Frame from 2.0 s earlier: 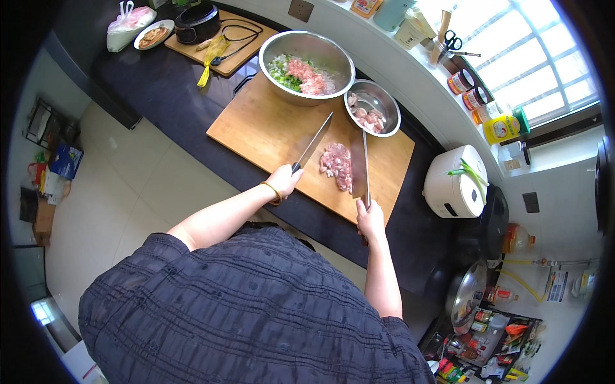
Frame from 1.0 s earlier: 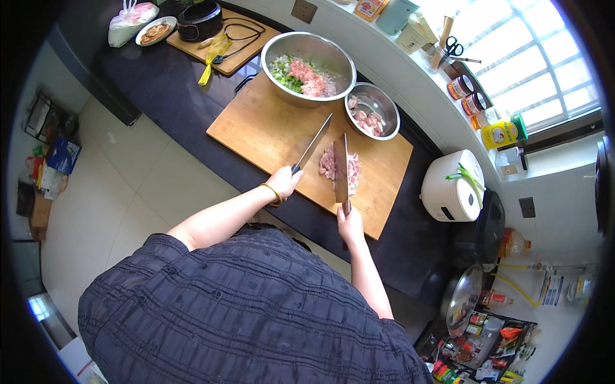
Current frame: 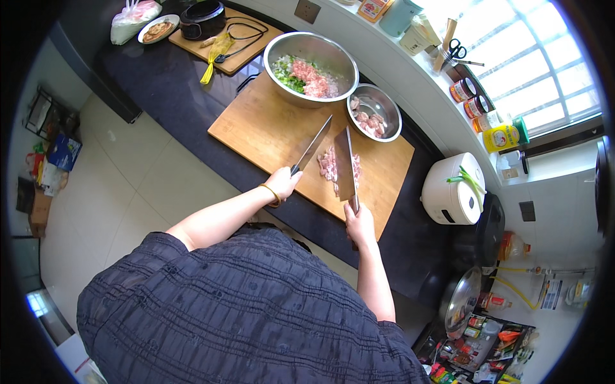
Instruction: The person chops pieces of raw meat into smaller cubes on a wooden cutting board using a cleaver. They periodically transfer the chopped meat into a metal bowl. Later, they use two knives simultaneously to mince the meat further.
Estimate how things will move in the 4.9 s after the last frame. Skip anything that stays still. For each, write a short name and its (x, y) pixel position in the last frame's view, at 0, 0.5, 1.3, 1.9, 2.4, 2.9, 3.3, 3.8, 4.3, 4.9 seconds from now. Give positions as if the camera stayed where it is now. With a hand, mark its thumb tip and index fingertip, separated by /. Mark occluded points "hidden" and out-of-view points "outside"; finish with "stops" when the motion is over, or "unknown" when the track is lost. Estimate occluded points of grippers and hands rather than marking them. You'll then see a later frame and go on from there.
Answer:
black-handled kitchen knife: (311, 145) (312, 146) (310, 148) (307, 150) (304, 156) stops
broad steel cleaver: (345, 168) (352, 174) (367, 163) (367, 164) (368, 156) (366, 163) (361, 167) (358, 164) (352, 164) (349, 175)
left hand: (301, 173)/(290, 184) (302, 172)/(290, 183) (300, 176)/(291, 186) (301, 179)/(294, 190) (299, 186)/(291, 200) (299, 188)/(291, 199) (299, 188)/(291, 199) (298, 186)/(290, 200) (297, 187)/(289, 199) (294, 185)/(286, 195)
right hand: (347, 205)/(350, 210) (353, 208)/(358, 210) (369, 200)/(372, 204) (369, 193)/(373, 197) (374, 189)/(378, 194) (374, 195)/(378, 199) (366, 198)/(370, 202) (363, 200)/(365, 204) (359, 193)/(362, 202) (350, 212)/(352, 211)

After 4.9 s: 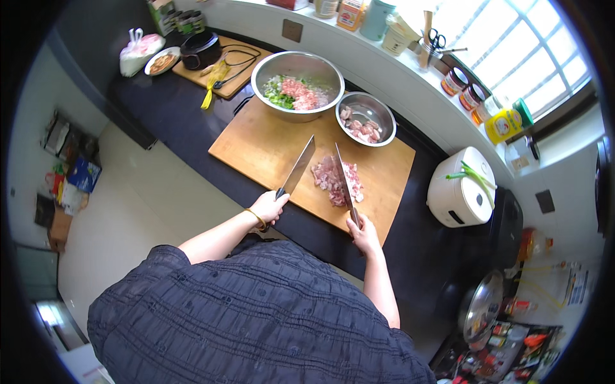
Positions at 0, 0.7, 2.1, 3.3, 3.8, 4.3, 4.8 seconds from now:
broad steel cleaver: (344, 183) (357, 187) (344, 176) (324, 180) (318, 177) (380, 206) (342, 179)
left hand: (288, 196)/(282, 206) (287, 185)/(280, 193) (287, 186)/(279, 194) (283, 187)/(276, 195) (283, 186)/(276, 195) (292, 186)/(284, 195) (292, 188)/(284, 197)
right hand: (347, 220)/(351, 219) (346, 218)/(343, 230) (333, 208)/(333, 221) (317, 217)/(319, 228) (315, 212)/(322, 220) (369, 235)/(364, 248) (338, 217)/(342, 225)

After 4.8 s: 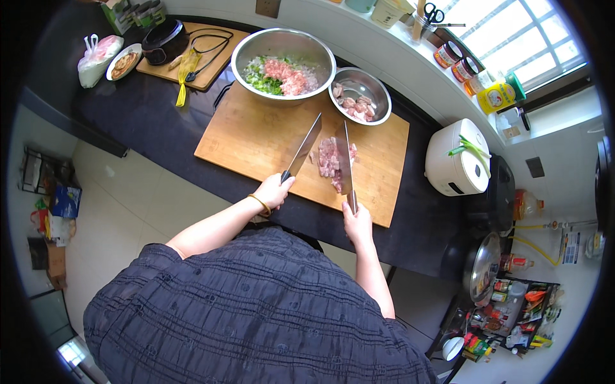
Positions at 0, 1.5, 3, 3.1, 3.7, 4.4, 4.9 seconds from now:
broad steel cleaver: (344, 163) (349, 161) (357, 162) (355, 167) (362, 162) (365, 157) (378, 167)
right hand: (345, 203)/(350, 210) (352, 200)/(356, 210) (361, 201)/(363, 211) (362, 202)/(365, 212) (372, 196)/(377, 203) (378, 196)/(383, 204) (388, 197)/(386, 203)

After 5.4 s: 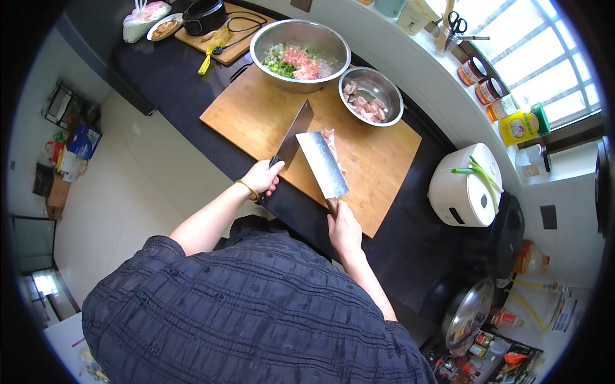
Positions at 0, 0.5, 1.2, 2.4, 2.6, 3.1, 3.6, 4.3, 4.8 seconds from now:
broad steel cleaver: (322, 168) (343, 164) (349, 146) (345, 159) (356, 146) (353, 153) (355, 163) (354, 142) (351, 156)
pile of diced raw meat: (331, 147) (327, 159) stops
right hand: (332, 214)/(341, 206) (351, 200)/(352, 211) (342, 185)/(348, 194) (350, 189)/(356, 198) (355, 188)/(361, 192) (356, 191)/(357, 201) (359, 194)/(365, 204) (359, 180)/(364, 191) (358, 191)/(357, 206)

